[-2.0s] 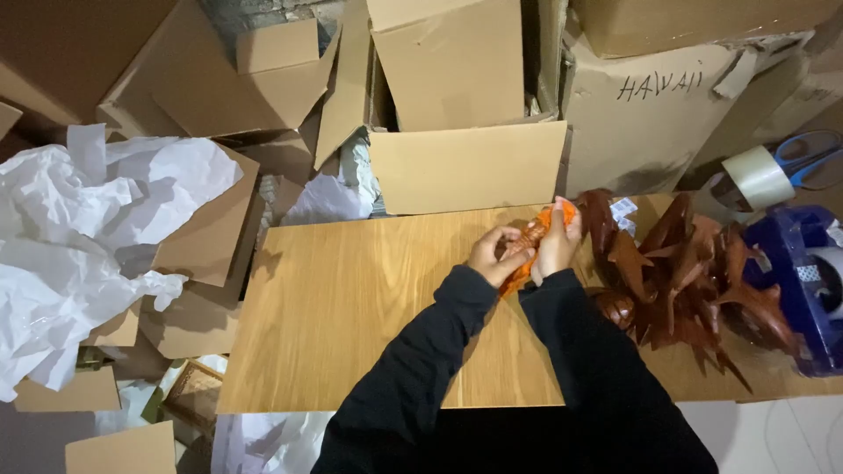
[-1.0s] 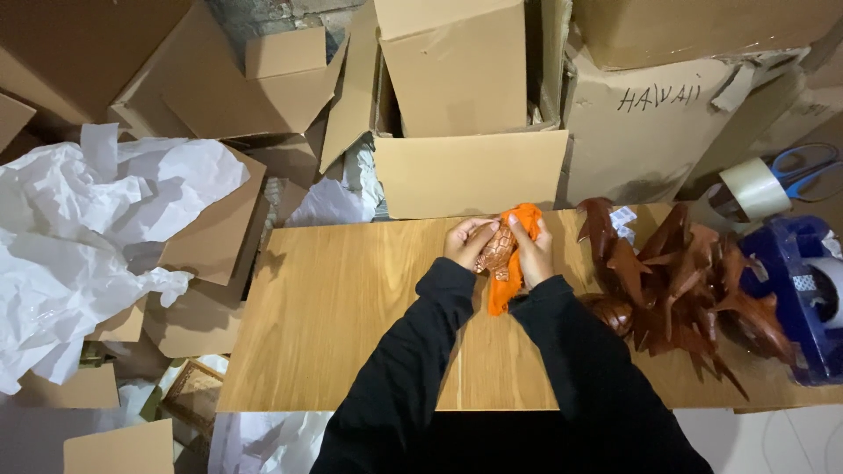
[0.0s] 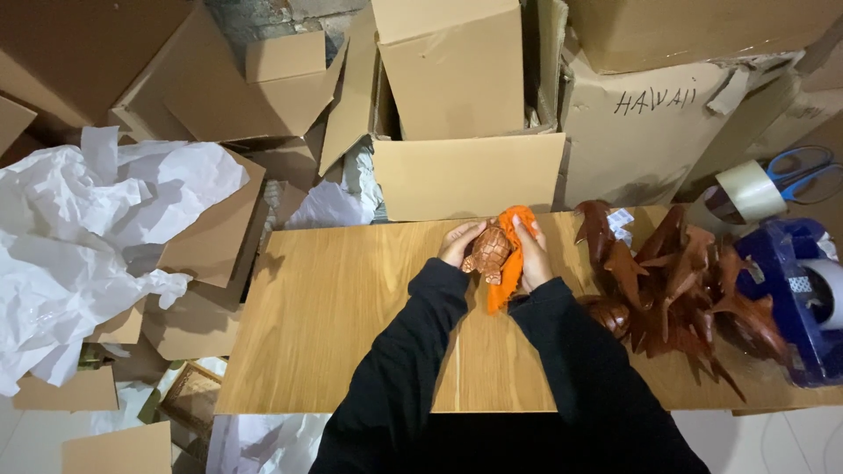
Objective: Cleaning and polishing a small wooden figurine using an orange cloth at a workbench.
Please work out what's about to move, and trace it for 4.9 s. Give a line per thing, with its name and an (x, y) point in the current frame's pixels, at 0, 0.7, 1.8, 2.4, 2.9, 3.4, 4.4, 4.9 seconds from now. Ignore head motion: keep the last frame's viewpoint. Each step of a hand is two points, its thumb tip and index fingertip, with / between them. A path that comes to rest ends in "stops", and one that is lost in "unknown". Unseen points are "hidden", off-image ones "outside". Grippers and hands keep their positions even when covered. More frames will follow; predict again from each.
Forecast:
small carved wooden turtle figurine: (491, 249) (492, 251) (496, 258) (500, 243) (489, 241) (503, 242) (479, 210) (486, 223)
orange cloth: (512, 258) (516, 259) (512, 255) (509, 264) (496, 258) (514, 254) (501, 239) (507, 240)
left hand: (485, 221)/(489, 222) (490, 222)/(492, 223) (494, 235)/(496, 231) (484, 229)/(486, 216) (486, 215)/(487, 218) (502, 250)/(497, 238) (474, 216)/(461, 214) (490, 219)/(478, 207)
right hand: (511, 215)/(530, 220) (520, 210)/(530, 220) (533, 207)/(522, 202) (535, 217)/(529, 236) (532, 213)/(521, 237) (529, 220)/(520, 234) (515, 200)/(520, 209) (508, 219)/(510, 217)

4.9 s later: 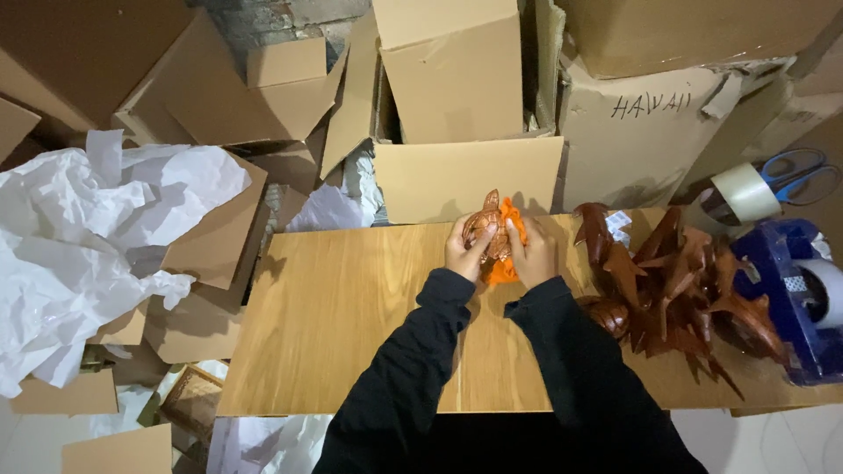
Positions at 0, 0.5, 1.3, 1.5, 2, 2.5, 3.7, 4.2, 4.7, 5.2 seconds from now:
small carved wooden turtle figurine: (487, 228) (474, 226) (482, 237) (467, 231) (495, 241) (474, 228) (494, 257) (482, 250) (471, 227) (464, 230)
orange cloth: (508, 245) (498, 240) (500, 248) (493, 254) (508, 258) (496, 256) (504, 248) (489, 238) (492, 243) (491, 247)
left hand: (492, 224)/(479, 212) (484, 225)/(459, 209) (493, 231)/(476, 223) (469, 223)/(453, 218) (505, 240)/(491, 227) (473, 220)/(455, 215) (491, 223)/(505, 236) (472, 212)/(494, 206) (459, 235)/(456, 217) (450, 206)/(464, 204)
right hand: (509, 224)/(511, 223) (505, 230)/(506, 206) (510, 220)/(498, 216) (500, 226)/(492, 220) (521, 223)/(510, 213) (504, 226)/(496, 234) (504, 231)/(506, 199) (479, 241)/(473, 215) (478, 230)/(469, 203) (475, 236)/(473, 205)

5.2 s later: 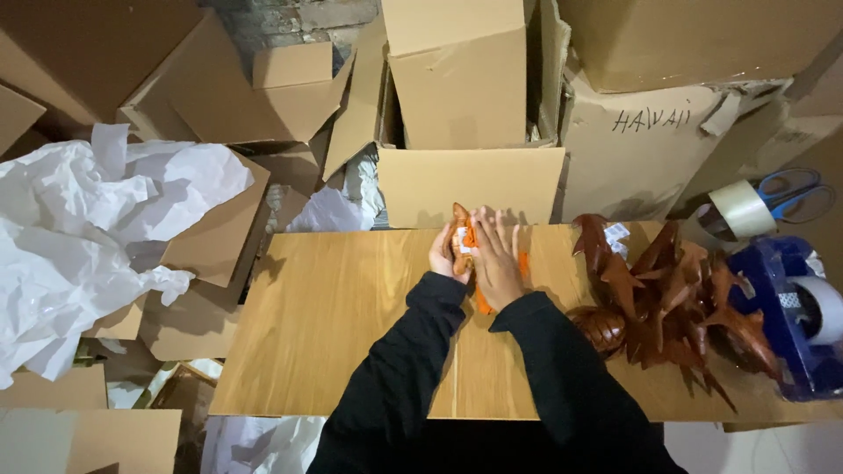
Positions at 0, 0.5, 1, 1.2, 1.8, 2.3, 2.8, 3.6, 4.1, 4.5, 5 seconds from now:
small carved wooden turtle figurine: (462, 241) (498, 266) (472, 255) (495, 271) (480, 262) (466, 239) (477, 266) (469, 242) (498, 268) (492, 246) (463, 238)
orange cloth: (489, 259) (508, 261) (491, 267) (507, 265) (490, 274) (497, 266) (486, 269) (492, 269) (508, 264) (495, 268) (482, 262)
left hand: (449, 217)/(463, 215) (498, 240)/(508, 233) (472, 229)/(482, 224) (503, 236)/(513, 231) (472, 234)/(489, 242) (452, 228)/(478, 217) (476, 215)/(488, 245) (460, 219)/(483, 211) (516, 254)/(523, 231) (496, 243)/(500, 229) (464, 236)/(457, 212)
right hand: (473, 247)/(473, 217) (518, 233)/(516, 206) (474, 257)/(462, 230) (515, 241)/(513, 212) (494, 249)/(492, 219) (451, 275)/(440, 249) (483, 256)/(484, 223) (506, 250)/(489, 254) (497, 280)/(511, 236) (488, 266)/(509, 240) (502, 255)/(483, 242)

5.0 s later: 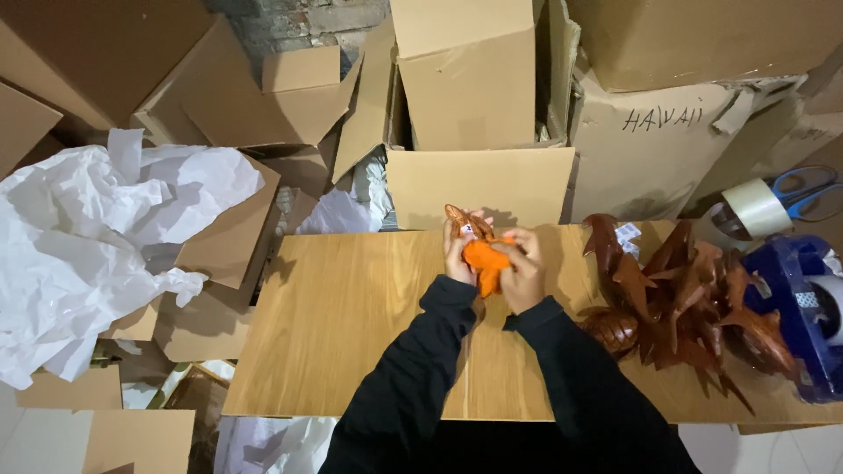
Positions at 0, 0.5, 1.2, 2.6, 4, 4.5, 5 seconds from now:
small carved wooden turtle figurine: (470, 237) (490, 246) (470, 236) (468, 237) (477, 248) (480, 244) (492, 254)
orange cloth: (489, 261) (514, 247) (501, 233) (483, 253) (477, 271) (482, 265) (513, 244)
left hand: (471, 235)/(464, 212) (483, 228)/(491, 219) (451, 218)/(471, 203) (468, 231)/(460, 206) (469, 228)/(480, 217) (474, 228)/(482, 215) (486, 233)/(496, 212)
right hand: (509, 253)/(490, 241) (505, 258)/(507, 238) (511, 245)/(514, 220) (476, 252)/(475, 231) (466, 274)/(466, 268) (479, 268)/(483, 263) (510, 242)/(517, 240)

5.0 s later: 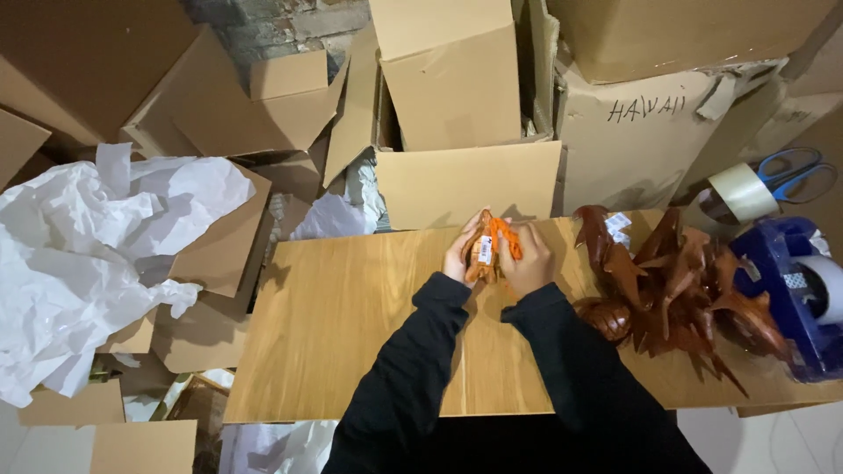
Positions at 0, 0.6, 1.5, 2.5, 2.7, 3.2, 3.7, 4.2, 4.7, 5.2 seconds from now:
small carved wooden turtle figurine: (483, 249) (476, 245) (498, 269) (473, 243) (476, 249) (486, 258) (482, 255) (483, 262) (482, 263) (486, 285)
orange cloth: (503, 238) (499, 244) (516, 235) (468, 261) (483, 250) (514, 246) (518, 244) (513, 245) (504, 243) (497, 241)
left hand: (476, 228)/(486, 207) (465, 226)/(474, 210) (500, 237)/(506, 225) (465, 227)/(482, 210) (475, 228)/(487, 211) (486, 237)/(500, 218) (483, 233)/(500, 215) (490, 246)/(501, 228) (488, 246)/(497, 230) (480, 241)/(480, 219)
right hand: (501, 236)/(507, 234) (496, 239)/(502, 235) (511, 230)/(520, 228) (460, 263)/(462, 254) (482, 248)/(486, 242) (513, 222)/(518, 222) (527, 220)/(522, 223) (508, 225)/(515, 222) (500, 231)/(502, 227) (495, 236)/(500, 229)

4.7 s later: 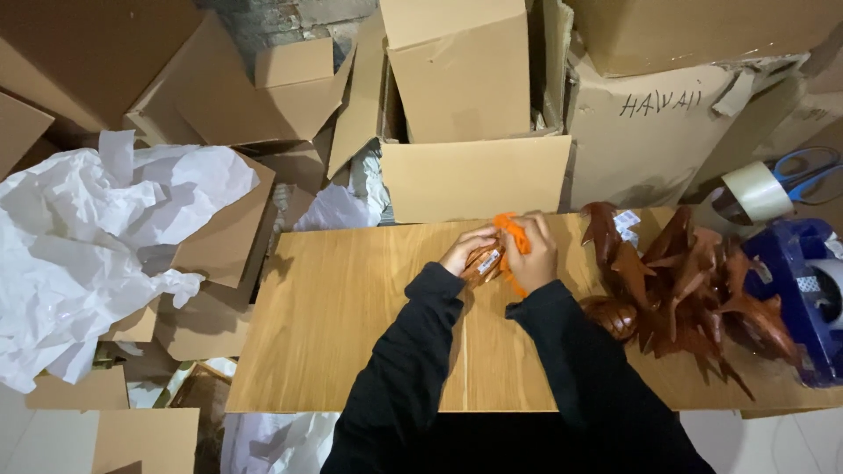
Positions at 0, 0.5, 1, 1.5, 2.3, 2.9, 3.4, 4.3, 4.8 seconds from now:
small carved wooden turtle figurine: (487, 259) (491, 281) (488, 281) (521, 247) (476, 224) (446, 208) (452, 211) (473, 223) (487, 247)
orange cloth: (511, 240) (504, 238) (489, 246) (546, 230) (516, 221) (487, 232) (479, 237) (483, 233) (498, 224)
left hand: (494, 242)/(504, 226) (486, 237)/(487, 215) (468, 230)/(472, 219) (502, 226)/(504, 225) (482, 221)/(471, 211) (456, 196)/(453, 197) (439, 204)/(453, 197) (457, 199)/(465, 205) (484, 211)/(494, 216)
right hand: (507, 227)/(509, 223) (501, 232)/(506, 226) (474, 251)/(487, 231) (551, 218)/(567, 212) (521, 230)/(516, 223) (486, 249)/(483, 228) (475, 251)/(471, 240) (481, 251)/(472, 238) (497, 238)/(486, 226)

